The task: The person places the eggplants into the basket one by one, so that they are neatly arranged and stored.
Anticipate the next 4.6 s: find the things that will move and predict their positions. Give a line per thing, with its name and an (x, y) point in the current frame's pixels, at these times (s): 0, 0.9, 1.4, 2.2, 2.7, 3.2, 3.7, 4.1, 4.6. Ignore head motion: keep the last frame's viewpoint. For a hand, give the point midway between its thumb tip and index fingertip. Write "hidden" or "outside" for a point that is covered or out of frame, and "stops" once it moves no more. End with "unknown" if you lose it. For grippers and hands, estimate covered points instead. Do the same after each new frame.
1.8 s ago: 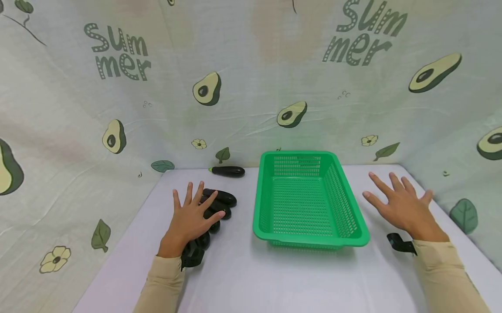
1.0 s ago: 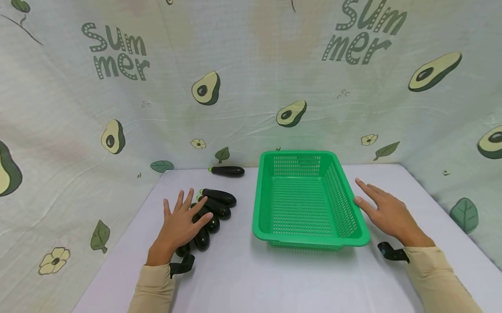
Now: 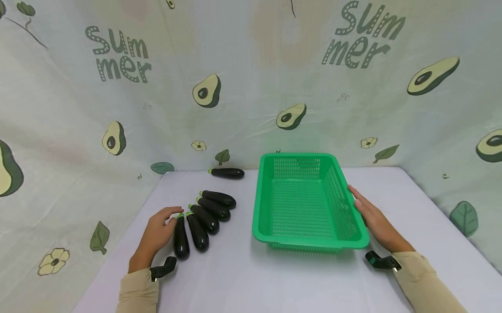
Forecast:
dark purple eggplant: (181, 238) (181, 238) (181, 238) (183, 237) (185, 235) (188, 233) (191, 230) (195, 227) (197, 222)
left hand: (177, 217) (177, 221) (178, 222) (181, 222) (185, 221) (187, 218) (188, 216) (189, 212) (191, 208)

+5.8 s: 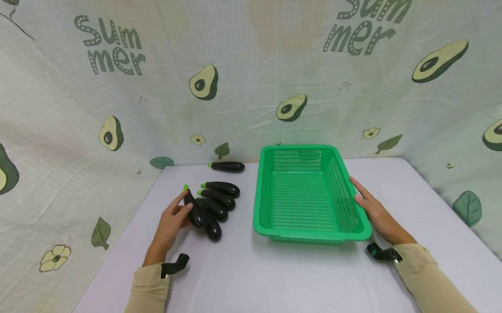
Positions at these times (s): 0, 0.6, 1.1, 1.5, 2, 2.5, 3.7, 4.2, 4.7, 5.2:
dark purple eggplant: (194, 210) (192, 206) (194, 204) (198, 203) (221, 197) (239, 187) (274, 163) (286, 156) (293, 161) (295, 163)
left hand: (188, 198) (186, 197) (185, 200) (190, 199) (213, 189) (234, 179) (272, 155) (287, 149) (295, 153) (297, 156)

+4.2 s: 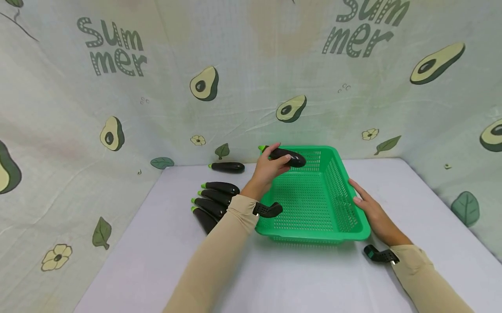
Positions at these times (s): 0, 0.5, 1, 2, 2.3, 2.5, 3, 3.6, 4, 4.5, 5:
dark purple eggplant: (285, 156) (293, 161) (295, 164) (296, 168) (296, 168) (296, 169) (297, 170) (301, 171) stops
left hand: (287, 150) (294, 154) (296, 156) (298, 162) (299, 162) (299, 163) (300, 162) (305, 164) (308, 163) (304, 141) (286, 146)

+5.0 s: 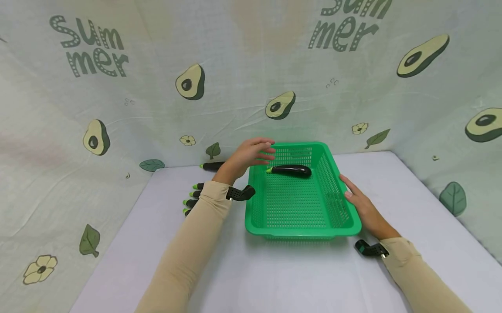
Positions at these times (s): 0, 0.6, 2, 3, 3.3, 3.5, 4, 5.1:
dark purple eggplant: (189, 214) (189, 214) (189, 214) (189, 214) (189, 214) (192, 228) stops
left hand: (275, 144) (241, 162) (204, 196) (191, 213) (193, 216) (194, 217) (193, 221) (197, 225)

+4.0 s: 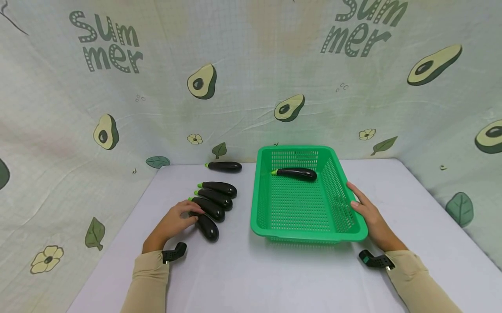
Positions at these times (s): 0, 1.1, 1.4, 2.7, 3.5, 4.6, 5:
dark purple eggplant: (206, 224) (206, 224) (206, 224) (204, 206) (205, 207) (224, 192) (230, 190)
left hand: (199, 219) (202, 223) (203, 224) (199, 211) (200, 207) (221, 192) (227, 188)

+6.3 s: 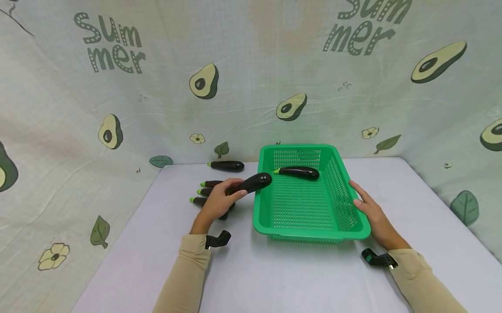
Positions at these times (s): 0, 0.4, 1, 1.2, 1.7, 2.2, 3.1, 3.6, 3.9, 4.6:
dark purple eggplant: (251, 183) (253, 182) (263, 178) (267, 177) (275, 171) (286, 170) (301, 166) (303, 168) stops
left hand: (246, 188) (248, 188) (258, 182) (261, 180) (270, 173) (282, 171) (296, 166) (298, 167) stops

